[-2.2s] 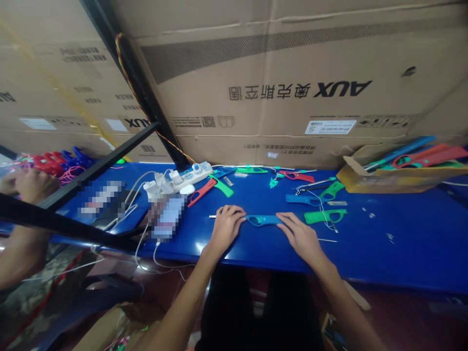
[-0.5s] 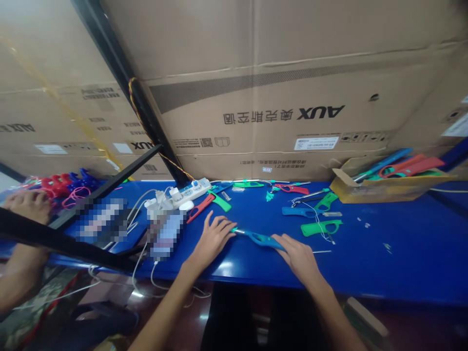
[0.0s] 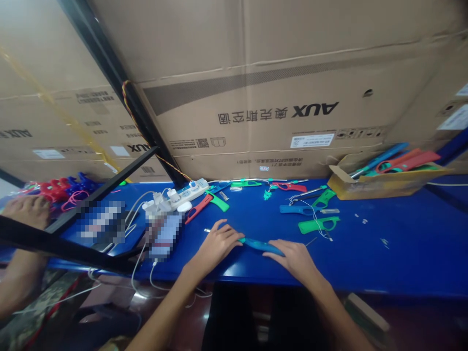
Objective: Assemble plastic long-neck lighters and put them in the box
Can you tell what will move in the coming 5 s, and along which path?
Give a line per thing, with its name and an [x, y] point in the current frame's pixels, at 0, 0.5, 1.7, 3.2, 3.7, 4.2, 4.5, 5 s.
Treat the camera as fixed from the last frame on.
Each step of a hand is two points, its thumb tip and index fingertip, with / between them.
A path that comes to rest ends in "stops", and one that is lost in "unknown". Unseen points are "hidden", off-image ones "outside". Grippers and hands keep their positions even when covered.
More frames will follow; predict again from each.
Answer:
blue long-neck lighter: [254, 244] [257, 243] [248, 237] [255, 238] stops
left hand: [242, 242]/[244, 238] [247, 241]/[250, 240] [239, 238]/[244, 229] [256, 244]/[256, 230] [255, 244]/[256, 230] [253, 242]/[257, 232] stops
right hand: [265, 252]/[266, 245] [268, 253]/[268, 248] [387, 244]/[391, 248] [279, 235]/[271, 235] [277, 235]/[269, 232] [273, 230]/[269, 227] [265, 226]/[262, 229] [258, 229]/[258, 232]

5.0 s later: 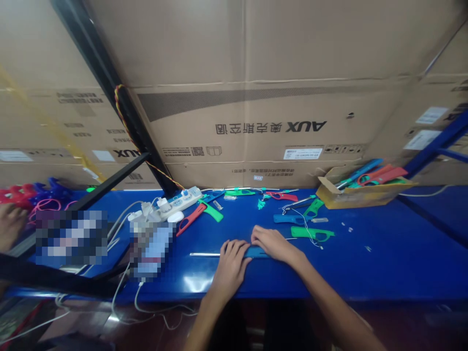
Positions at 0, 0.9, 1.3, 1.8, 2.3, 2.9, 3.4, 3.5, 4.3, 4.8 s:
right hand: [253, 239]/[253, 243] [272, 247]/[269, 248] [272, 250]/[269, 251] [270, 250]/[268, 251] [270, 250]/[267, 250] [303, 227]/[306, 253] [291, 222]/[296, 248] [291, 223]/[295, 248] [285, 224]/[291, 246] [285, 222]/[290, 246]

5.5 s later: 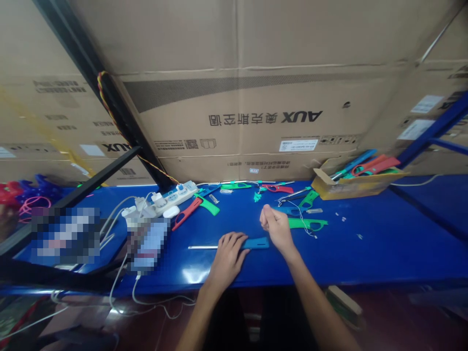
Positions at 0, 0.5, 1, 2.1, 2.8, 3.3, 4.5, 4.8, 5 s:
right hand: [266, 207]/[267, 227] [264, 214]/[259, 213] [272, 227]/[270, 215] [271, 232]/[270, 223] [271, 231]/[272, 220] [272, 231]/[271, 220] [272, 232]/[269, 224] [271, 232]/[270, 222] [274, 231]/[271, 219]

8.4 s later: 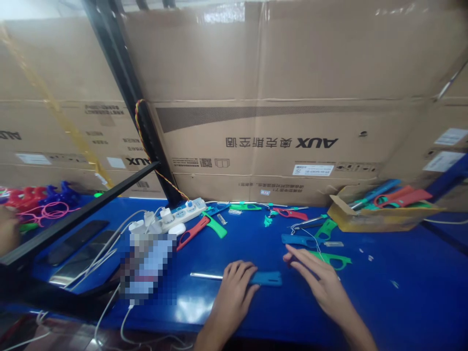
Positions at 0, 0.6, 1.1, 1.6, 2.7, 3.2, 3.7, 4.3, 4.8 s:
blue long-neck lighter: [257, 278] [257, 278] [257, 278] [257, 278] [248, 281] [262, 256] [273, 246] [329, 220] [422, 193]
right hand: [293, 262]/[283, 246] [286, 262]/[278, 249] [286, 264]/[281, 256] [280, 265]/[273, 255] [250, 292]/[249, 272] [265, 269]/[260, 255] [275, 251]/[272, 248] [331, 226]/[326, 219] [436, 175]/[418, 195]

